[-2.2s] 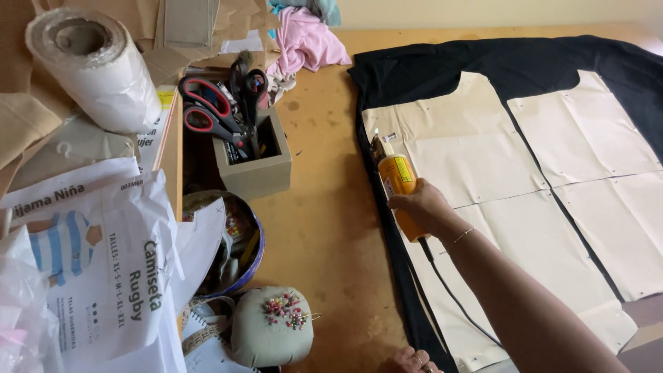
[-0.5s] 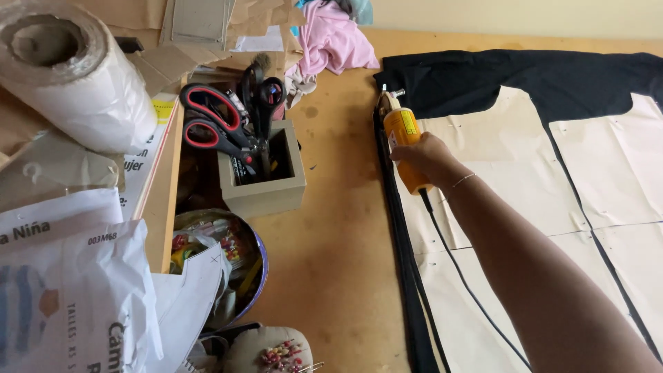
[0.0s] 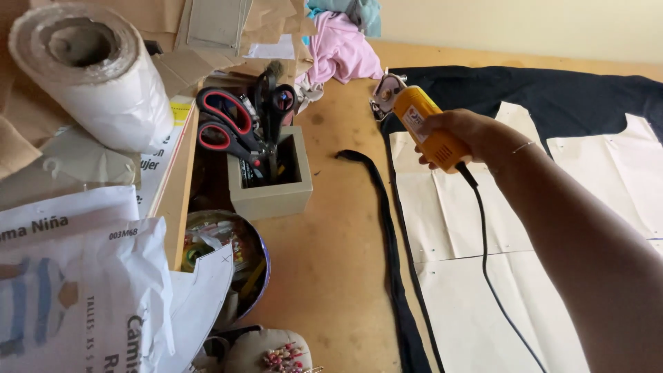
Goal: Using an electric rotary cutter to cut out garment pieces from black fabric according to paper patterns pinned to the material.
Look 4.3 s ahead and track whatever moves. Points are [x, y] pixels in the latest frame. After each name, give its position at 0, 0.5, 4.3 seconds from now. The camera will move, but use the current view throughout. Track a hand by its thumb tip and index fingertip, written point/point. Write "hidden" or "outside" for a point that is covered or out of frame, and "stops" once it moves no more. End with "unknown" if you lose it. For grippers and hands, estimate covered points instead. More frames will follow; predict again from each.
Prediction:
yellow electric rotary cutter: [425, 122] [618, 352] outside
wide black fabric strip: [393, 264] [407, 282] hidden
right hand: [418, 134]/[425, 130] outside/[590, 365] outside

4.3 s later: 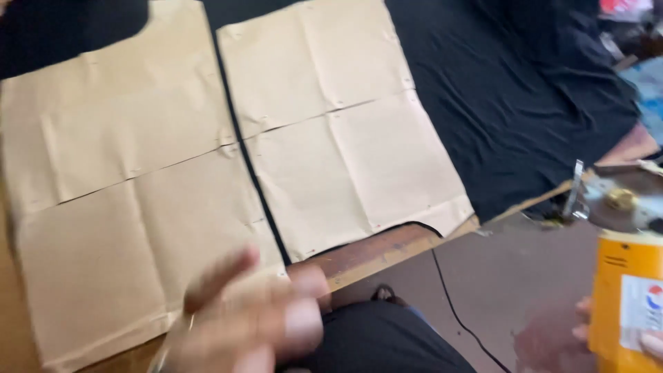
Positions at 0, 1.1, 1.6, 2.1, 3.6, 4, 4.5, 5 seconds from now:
yellow electric rotary cutter: [628, 285] [559, 215] [501, 230] [430, 288] [368, 343] [368, 346] [366, 353] [362, 349]
left hand: [309, 317]/[283, 287] [368, 277]/[364, 279] [232, 296]/[223, 290] [211, 254]/[202, 245] [295, 246]/[287, 254] [286, 244]/[285, 255] [272, 251]/[277, 264] [280, 249]/[274, 267]
right hand: [639, 336]/[592, 304] [570, 249]/[539, 247] [508, 252]/[488, 238] [434, 323]/[429, 294] outside/[371, 346] outside/[369, 346] outside/[369, 348] outside/[363, 349]

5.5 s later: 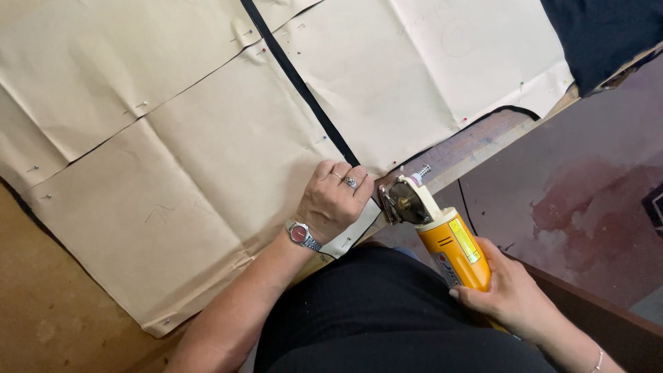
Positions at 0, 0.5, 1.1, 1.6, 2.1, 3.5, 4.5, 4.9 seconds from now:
yellow electric rotary cutter: [453, 249] [447, 244] [448, 249] [437, 243] [432, 235] [409, 211] [400, 193] [398, 192]
left hand: [359, 170]/[359, 186] [354, 178]/[349, 192] [331, 184]/[339, 195] [326, 183]/[337, 194] [331, 183]/[337, 194] [344, 201]/[323, 152] [318, 175]/[328, 180] [348, 186]/[342, 200]
right hand: [451, 291]/[459, 243] [450, 291]/[461, 237] [451, 294]/[463, 241] [439, 287]/[450, 233] [429, 278]/[446, 227] [399, 251]/[426, 205] [393, 235]/[418, 188] [390, 234]/[415, 188]

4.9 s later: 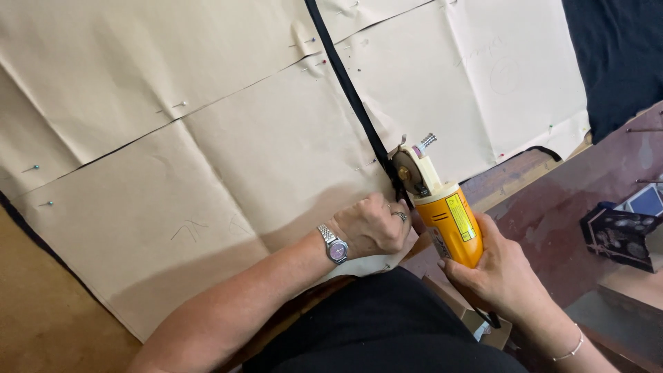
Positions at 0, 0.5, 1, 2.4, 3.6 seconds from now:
yellow electric rotary cutter: [448, 222] [445, 211] [432, 182] [392, 98] [363, 47]
thin black fabric strip: [397, 193] [396, 193] [391, 182] [372, 147] [360, 127]
left hand: [402, 213]/[391, 226] [402, 216]/[400, 213] [403, 217]/[401, 213] [400, 223]/[397, 229] [387, 222]/[389, 230]
right hand: [442, 264]/[461, 218] [442, 253]/[459, 207] [430, 225]/[448, 180] [388, 143]/[411, 107] [355, 87]/[380, 54]

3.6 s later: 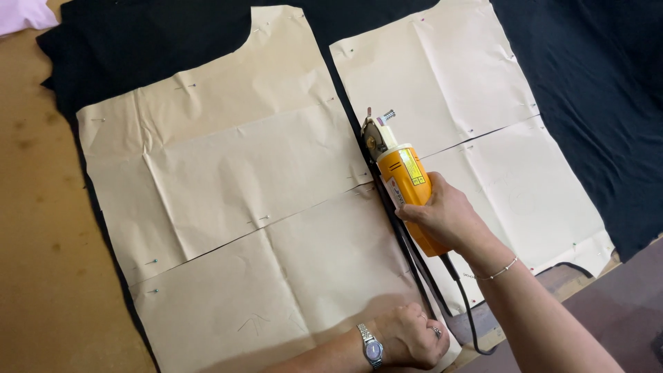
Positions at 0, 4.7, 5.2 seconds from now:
yellow electric rotary cutter: [405, 183] [414, 119] [510, 180]
thin black fabric strip: [399, 236] hidden [396, 197]
right hand: [400, 212]/[417, 187] [400, 139]/[414, 122] [517, 204]/[497, 183]

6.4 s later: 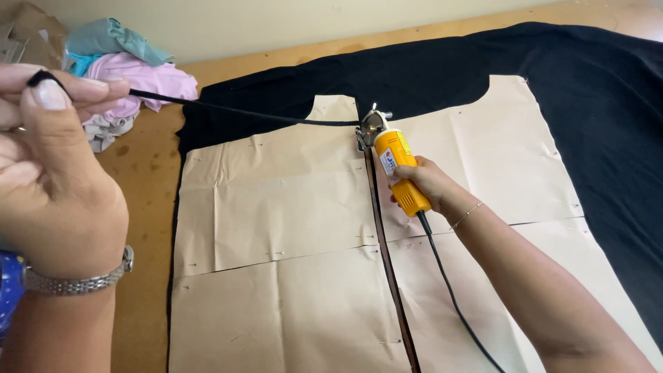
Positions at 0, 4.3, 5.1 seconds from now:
yellow electric rotary cutter: [398, 166] hidden outside
left hand: [34, 87]/[57, 81] outside outside

